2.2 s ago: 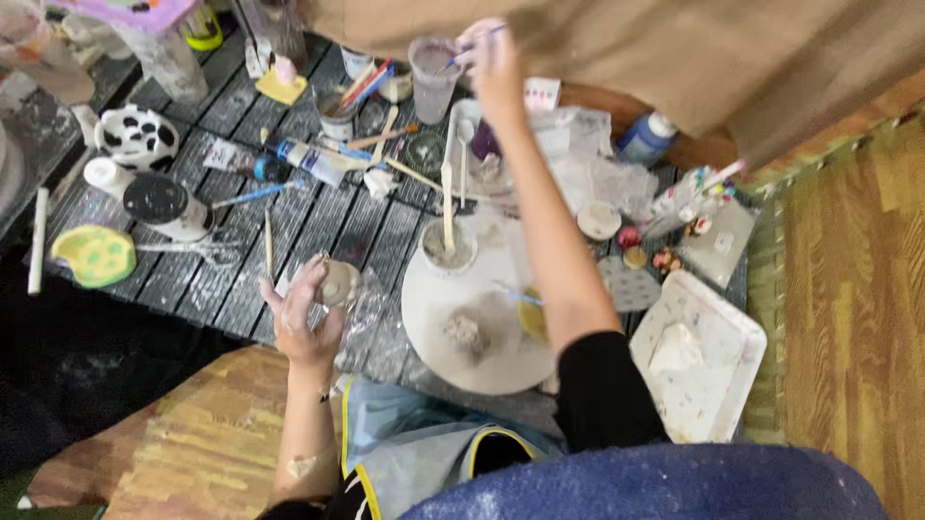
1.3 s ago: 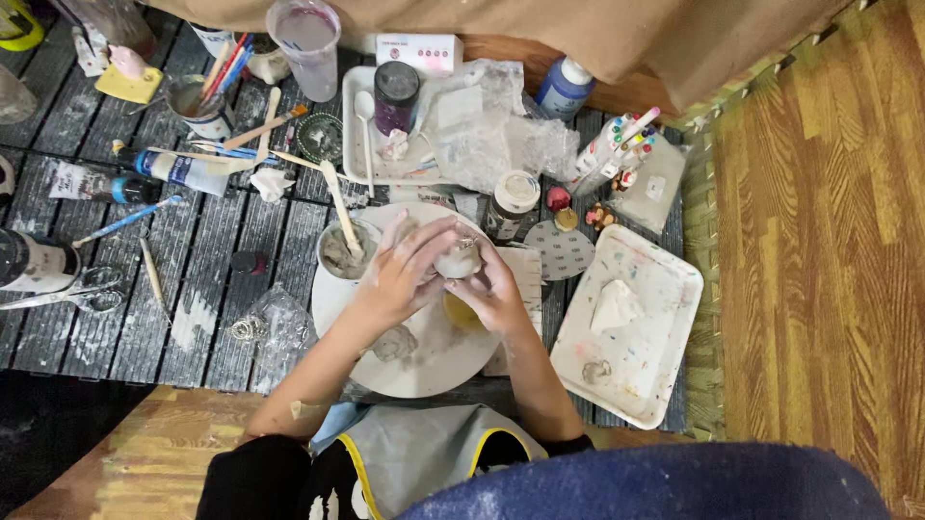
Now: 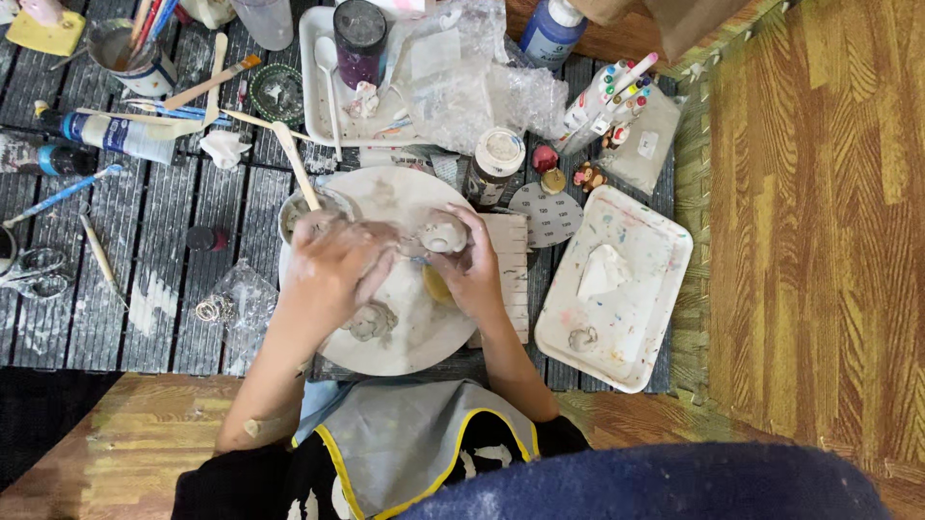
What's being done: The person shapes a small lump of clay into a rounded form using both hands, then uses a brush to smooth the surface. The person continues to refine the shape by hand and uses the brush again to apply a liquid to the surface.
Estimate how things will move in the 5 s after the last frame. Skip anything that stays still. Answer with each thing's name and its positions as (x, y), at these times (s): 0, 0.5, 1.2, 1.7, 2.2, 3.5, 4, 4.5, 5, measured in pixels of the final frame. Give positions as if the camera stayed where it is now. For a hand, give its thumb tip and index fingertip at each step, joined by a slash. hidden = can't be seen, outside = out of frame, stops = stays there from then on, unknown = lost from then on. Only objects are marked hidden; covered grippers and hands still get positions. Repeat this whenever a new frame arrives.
small rounded clay figurine: (442, 234) (421, 226) (408, 228) stops
left hand: (394, 254)/(386, 245) (398, 218)/(394, 204) (375, 215)/(369, 200) (387, 208)/(383, 195) (389, 197)/(385, 188) (388, 212)/(385, 200) (383, 217)/(378, 205) (394, 213)/(390, 201) (419, 193)/(416, 186)
right hand: (430, 255)/(450, 206) (412, 250)/(431, 201) (417, 235)/(425, 205) (422, 215)/(412, 198) (420, 213)/(412, 203) (466, 243)/(434, 211) (463, 239)/(443, 217) (458, 237)/(452, 219) (464, 231)/(462, 220)

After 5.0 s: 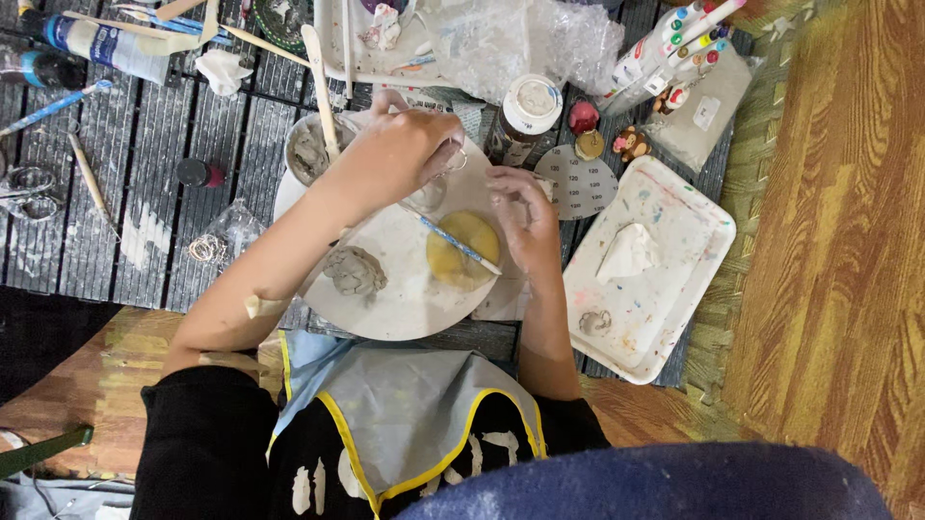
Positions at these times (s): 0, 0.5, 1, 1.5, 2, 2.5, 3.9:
small rounded clay figurine: (426, 192) (421, 190) (424, 187) (459, 186) (458, 186) (456, 185) (435, 142)
round white turntable: (389, 227) (387, 226) (389, 224) (428, 177) stops
left hand: (450, 153)/(446, 145) (407, 182)/(421, 173) (405, 190)/(414, 181) (324, 231)/(330, 217) (326, 235)/(327, 229) (314, 225)/(311, 215) (341, 235)/(339, 213)
right hand: (494, 198)/(492, 186) (479, 212)/(475, 196) (487, 208)/(483, 194) (442, 213)/(445, 152) (449, 206)/(450, 167) (464, 222)/(462, 199) (465, 233)/(468, 211)

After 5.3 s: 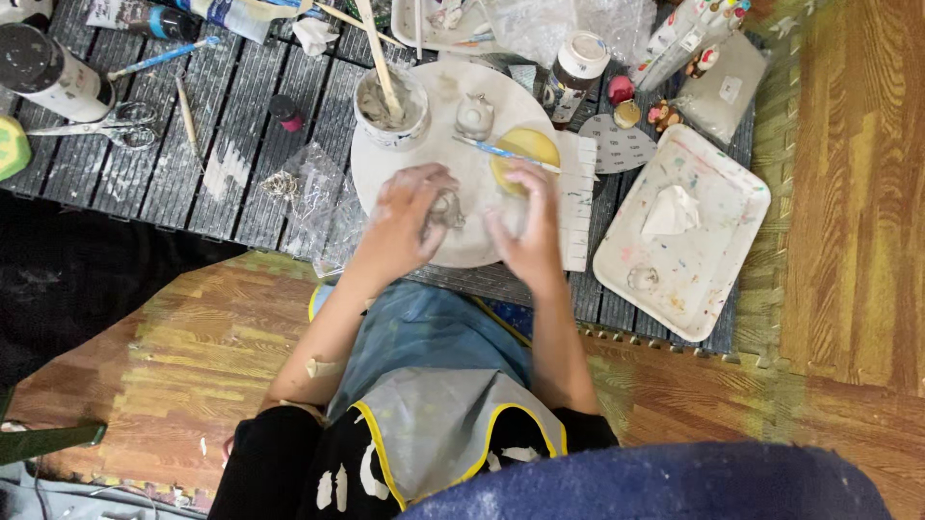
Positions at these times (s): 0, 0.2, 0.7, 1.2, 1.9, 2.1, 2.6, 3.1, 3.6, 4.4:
blue-handled flat brush: (503, 153) (507, 157) (522, 175) (478, 223) (466, 226) (480, 229) (493, 228) (487, 228) (415, 249) (364, 226)
clear plastic bag of metal pins: (311, 202) (311, 202) (311, 202) (311, 202) (311, 202) (311, 202) (311, 202) (269, 171) (259, 162) (259, 162)
left hand: (440, 225)/(449, 188) (449, 211)/(456, 207) (439, 216)/(452, 196) (426, 227)/(425, 198) (398, 215)/(402, 206) (392, 223)/(391, 217) (414, 234)/(403, 205) (329, 224)/(300, 203) (391, 240)/(399, 230) (343, 203)/(335, 196)
right hand: (487, 207)/(507, 173) (537, 182)/(545, 160) (557, 202)/(560, 191) (521, 237)/(516, 228) (509, 241)/(509, 229) (525, 242)/(524, 231) (536, 246)/(535, 234) (525, 243)/(521, 233) (456, 268)/(463, 247) (410, 202)/(436, 200)

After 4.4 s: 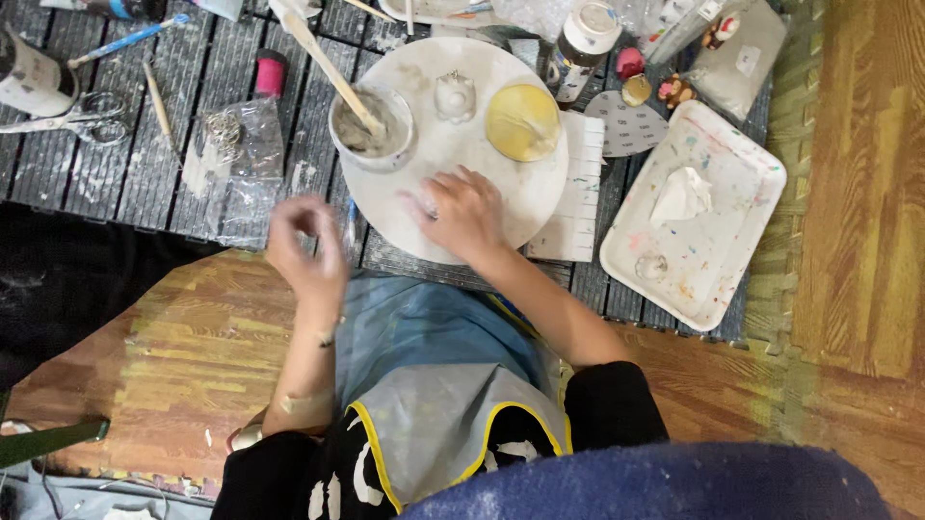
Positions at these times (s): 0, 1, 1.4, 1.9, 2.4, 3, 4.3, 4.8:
rough lump of grey clay: hidden (427, 205) (433, 207) (448, 211) (454, 211) (437, 204) (417, 219) (450, 187)
round yellow sponge: (523, 123) (523, 123) (523, 123) (523, 123) (560, 151) (569, 195) stops
left hand: (325, 202)/(317, 196) (424, 233)/(412, 186) (426, 234)/(420, 193) (471, 224)/(456, 181) (476, 207)/(458, 198) (379, 214)/(373, 183) (363, 213)/(364, 189) (365, 213)/(369, 192)
right hand: (396, 197)/(424, 193) (421, 227)/(440, 184) (430, 224)/(442, 182) (475, 225)/(469, 184) (554, 163)/(581, 127) (443, 230)/(446, 184) (401, 251)/(414, 232) (419, 188)/(438, 187)

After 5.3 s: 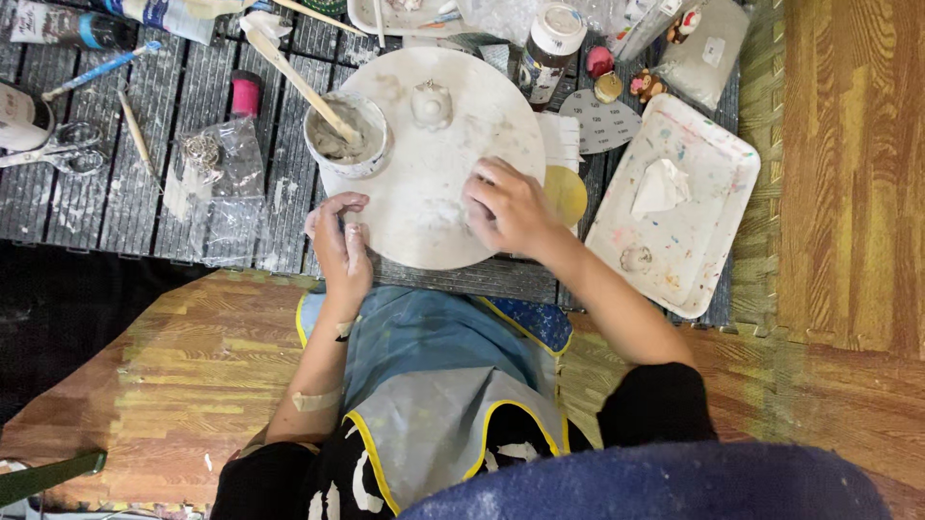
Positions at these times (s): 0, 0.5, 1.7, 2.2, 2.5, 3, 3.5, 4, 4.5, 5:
rough lump of grey clay: (487, 211) (475, 213) (447, 227) (416, 217) (425, 209) (441, 207) (389, 206) (396, 186) (375, 209) (422, 218)
left hand: (355, 219)/(360, 200) (361, 215)/(360, 199) (463, 246)/(448, 216) (427, 253)/(397, 189) (449, 222)/(431, 180) (467, 205)/(440, 190) (423, 217)/(400, 182) (421, 169)/(402, 178) (393, 232)/(366, 185) (411, 245)/(384, 187)
right hand: (474, 208)/(472, 201) (452, 207)/(473, 211) (502, 215)/(496, 196) (442, 206)/(440, 177) (480, 195)/(464, 182) (502, 178)/(490, 177) (506, 170)/(492, 178) (525, 164)/(510, 169) (535, 162)/(522, 163) (409, 234)/(415, 197)

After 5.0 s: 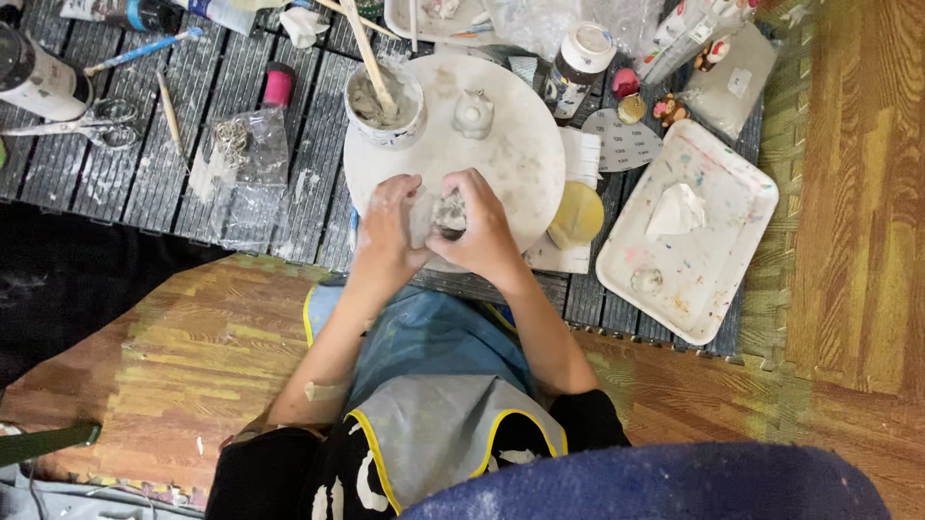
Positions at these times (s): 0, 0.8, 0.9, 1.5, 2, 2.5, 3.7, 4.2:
rough lump of grey clay: (449, 212) (442, 229) (440, 231) (445, 247) (481, 256) (475, 215) (524, 196) (444, 172)
left hand: (435, 239)/(416, 179) (385, 256)/(357, 223) (396, 252)/(367, 215) (396, 233)/(368, 195) (461, 254)/(454, 206) (442, 174)/(488, 184) (464, 214)/(465, 191) (443, 150)/(441, 130)
right hand: (435, 227)/(445, 191) (436, 240)/(433, 205) (429, 229)/(426, 206) (425, 256)/(438, 229) (461, 246)/(475, 247) (449, 208)/(502, 176) (507, 169)/(527, 186) (479, 196)/(502, 158)

